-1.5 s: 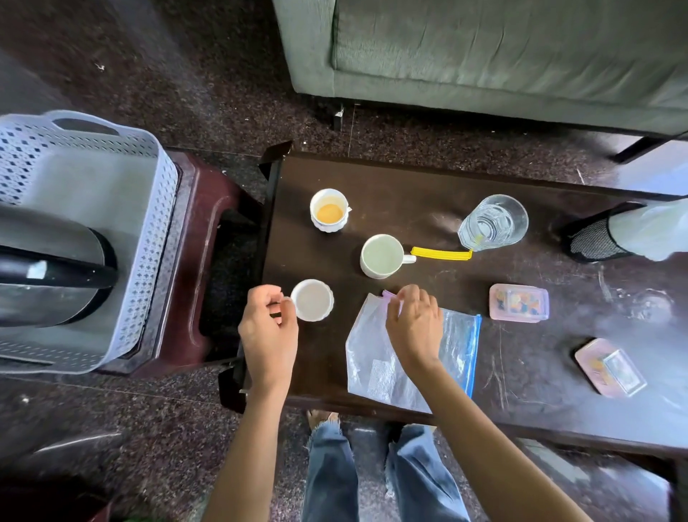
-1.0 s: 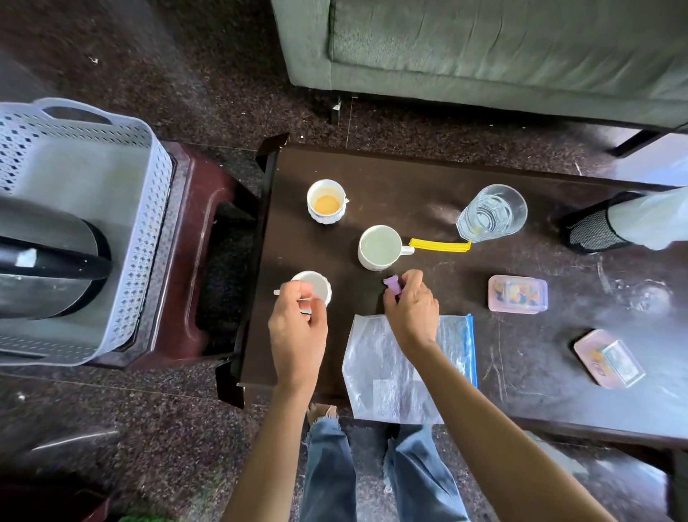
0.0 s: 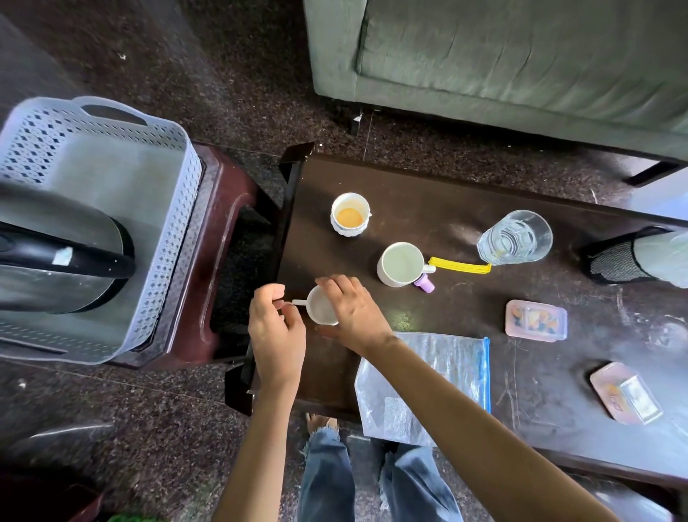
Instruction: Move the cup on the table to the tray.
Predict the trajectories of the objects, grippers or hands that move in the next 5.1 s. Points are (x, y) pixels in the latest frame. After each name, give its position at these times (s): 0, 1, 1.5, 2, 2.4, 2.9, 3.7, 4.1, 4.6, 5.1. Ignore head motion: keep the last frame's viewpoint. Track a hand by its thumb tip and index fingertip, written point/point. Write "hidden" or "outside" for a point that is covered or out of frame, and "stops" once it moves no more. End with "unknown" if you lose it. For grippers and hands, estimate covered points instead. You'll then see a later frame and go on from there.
small empty white cup: (321, 305) (76, 123) (47, 137) (59, 142) stops
small white cup with tea: (350, 214) (350, 214) (350, 214) (350, 214) (350, 214) (349, 216) (119, 96) (119, 159) (114, 156) (114, 156)
left hand: (285, 305)/(283, 288) (128, 201)/(110, 194) (109, 200)/(111, 203) (83, 181)/(102, 182) (168, 178)/(179, 174) (268, 227)/(275, 224) (111, 179)/(112, 177) (110, 188)/(116, 187) (110, 172)/(117, 171) (245, 187)/(251, 182)
right hand: (320, 329)/(320, 279) (88, 158)/(78, 97) (64, 155)/(30, 102) (52, 120)/(33, 76) (262, 150)/(273, 126) (342, 235)/(354, 191) (113, 128)/(110, 68) (116, 174)/(101, 134) (114, 137)/(105, 80) (320, 187)/(334, 150)

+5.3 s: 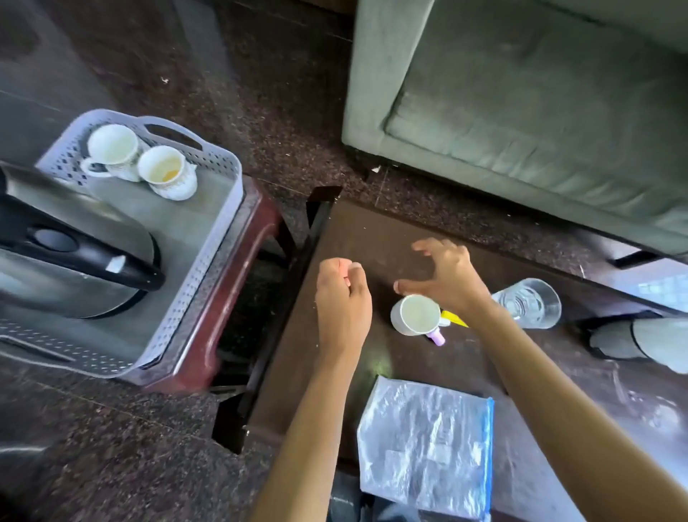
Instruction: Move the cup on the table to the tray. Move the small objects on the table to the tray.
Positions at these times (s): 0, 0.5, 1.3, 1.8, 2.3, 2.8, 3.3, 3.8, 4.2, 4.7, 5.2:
large white mug: (416, 315) (414, 314) (238, 153) (189, 156) (193, 174) (197, 185) stops
small purple cap: (436, 337) (436, 337) (436, 337) (436, 337) (436, 337) (436, 337) (436, 337) (436, 337) (425, 352) (309, 238) (185, 230)
left hand: (350, 265)/(353, 266) (382, 300)/(377, 301) (185, 213)/(185, 212) (171, 200)/(168, 199) (187, 211)/(187, 210) (181, 209)/(178, 205) (256, 214)/(263, 208) (372, 307)/(377, 301) (377, 325)/(381, 322) (273, 276)/(278, 268) (200, 267)/(211, 260)
right hand: (394, 286)/(414, 249) (410, 339)/(425, 297) (222, 184)/(246, 129) (181, 182)/(189, 135) (196, 203)/(189, 148) (214, 205)/(191, 169) (323, 197)/(326, 183) (428, 341)/(433, 322) (429, 361)/(427, 351) (317, 239)/(309, 234) (184, 216)/(180, 204)

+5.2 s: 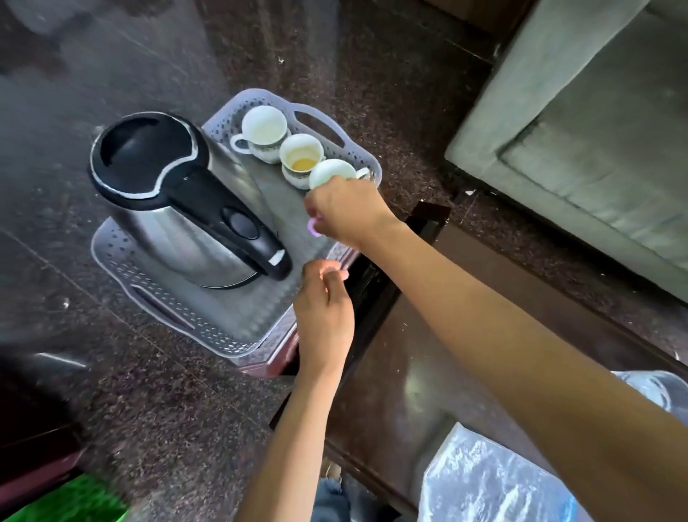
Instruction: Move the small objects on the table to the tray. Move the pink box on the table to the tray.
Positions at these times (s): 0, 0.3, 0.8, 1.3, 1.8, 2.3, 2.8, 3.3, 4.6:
yellow bag clip: hidden hidden hidden (570, 395) (560, 366) (362, 240) (302, 270) (293, 280) hidden
left hand: (327, 270)/(339, 265) (325, 266)/(338, 261) (395, 292)/(403, 286) (486, 366)/(487, 360) (456, 359)/(457, 354) (338, 299)/(344, 292) (312, 309)/(324, 300) (320, 312)/(330, 304) (535, 436)/(533, 429)
right hand: (319, 213)/(315, 198) (324, 214)/(316, 197) (462, 276)/(460, 261) (554, 411)/(557, 380) (548, 365)/(543, 354) (376, 232)/(359, 223) (313, 245)/(295, 250) (309, 254)/(298, 257) (590, 489)/(583, 472)

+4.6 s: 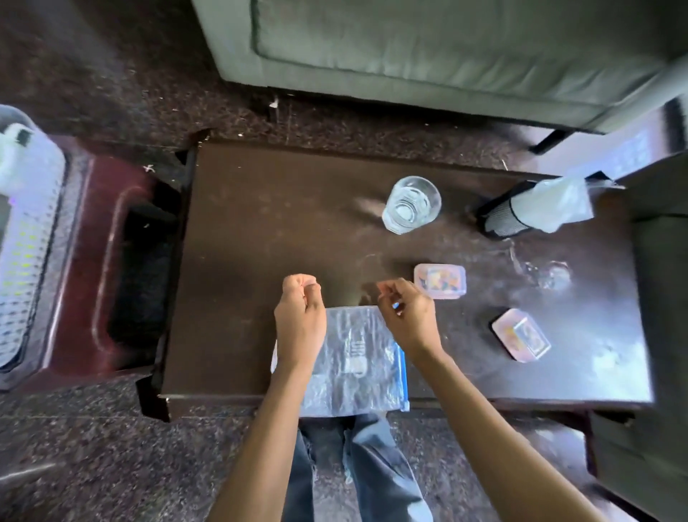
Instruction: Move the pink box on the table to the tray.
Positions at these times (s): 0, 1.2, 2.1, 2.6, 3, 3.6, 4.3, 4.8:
small pink box: (440, 281) (412, 274) (431, 279) (431, 279) (423, 279) (305, 221) outside outside
small pink box: (520, 335) (520, 335) (502, 288) (471, 288) (481, 290) (481, 290) hidden hidden
left hand: (308, 286)/(312, 281) (368, 276)/(368, 274) (426, 270)/(415, 268) (424, 265)/(416, 262) (396, 260)/(394, 258) (223, 245)/(225, 244) outside outside
right hand: (386, 298)/(379, 290) (407, 301)/(426, 270) (496, 286)/(516, 258) (465, 318)/(488, 296) (418, 309)/(434, 257) (310, 255)/(327, 199) outside outside

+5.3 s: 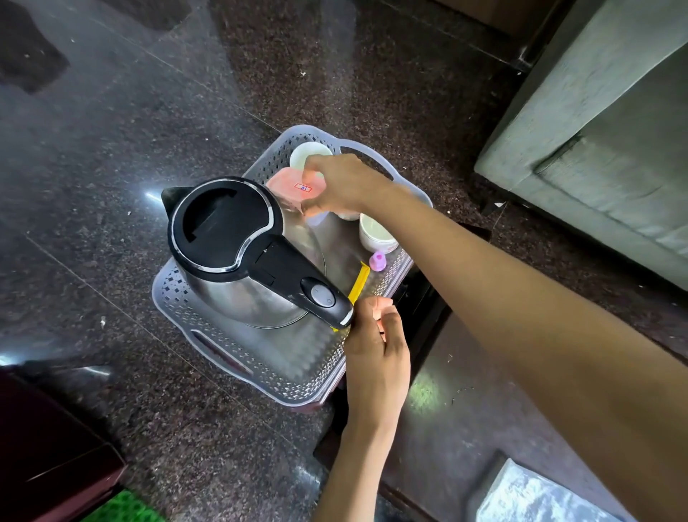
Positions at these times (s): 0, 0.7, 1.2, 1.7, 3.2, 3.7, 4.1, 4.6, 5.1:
small pink box: (298, 189) (303, 196) (297, 196) (300, 195) (286, 211) (289, 217) stops
steel kettle with black handle: (245, 252) (245, 252) (245, 252) (245, 252) (231, 259) (227, 266) stops
left hand: (389, 306)/(394, 304) (390, 306)/(394, 303) (390, 309)/(398, 308) (356, 292)/(336, 294) (304, 319)/(301, 305) (346, 337)/(279, 347) (524, 416)/(489, 398) outside outside
right hand: (302, 211)/(305, 180) (332, 171)/(327, 150) (322, 163)/(320, 152) (326, 172)/(318, 161) (323, 190)/(326, 174) (351, 194)/(358, 192) (503, 312)/(498, 310) outside outside

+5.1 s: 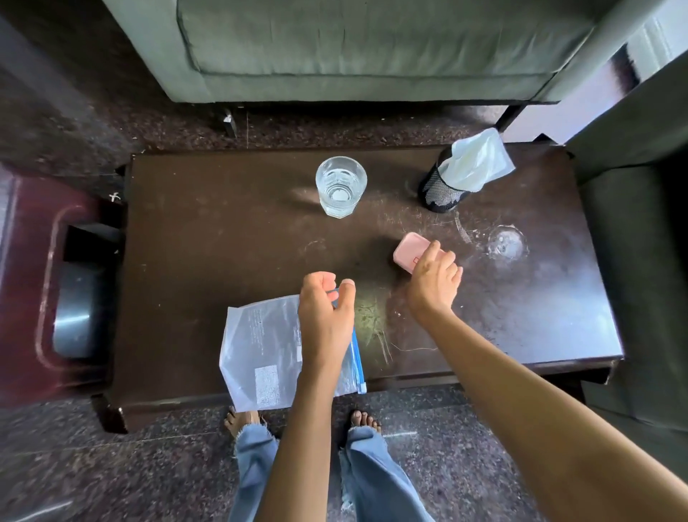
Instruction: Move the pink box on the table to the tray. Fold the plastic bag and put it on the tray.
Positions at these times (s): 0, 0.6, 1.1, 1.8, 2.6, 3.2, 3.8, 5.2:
small pink box: (416, 254) (159, 206) outside outside outside hidden hidden hidden
clear plastic bag with blue zip: (288, 351) (288, 351) (288, 351) (288, 351) (288, 351) (288, 351) (302, 326) (321, 323)
left hand: (343, 278)/(333, 276) (121, 249)/(115, 251) outside outside (51, 286)/(47, 260) (222, 356)/(211, 340) (256, 316)/(245, 309) (333, 345)/(326, 308)
right hand: (426, 274)/(442, 243) (171, 236)/(207, 208) outside outside (38, 214)/(45, 185) (301, 352)/(312, 320) (284, 346)/(284, 312) (341, 307)/(351, 302)

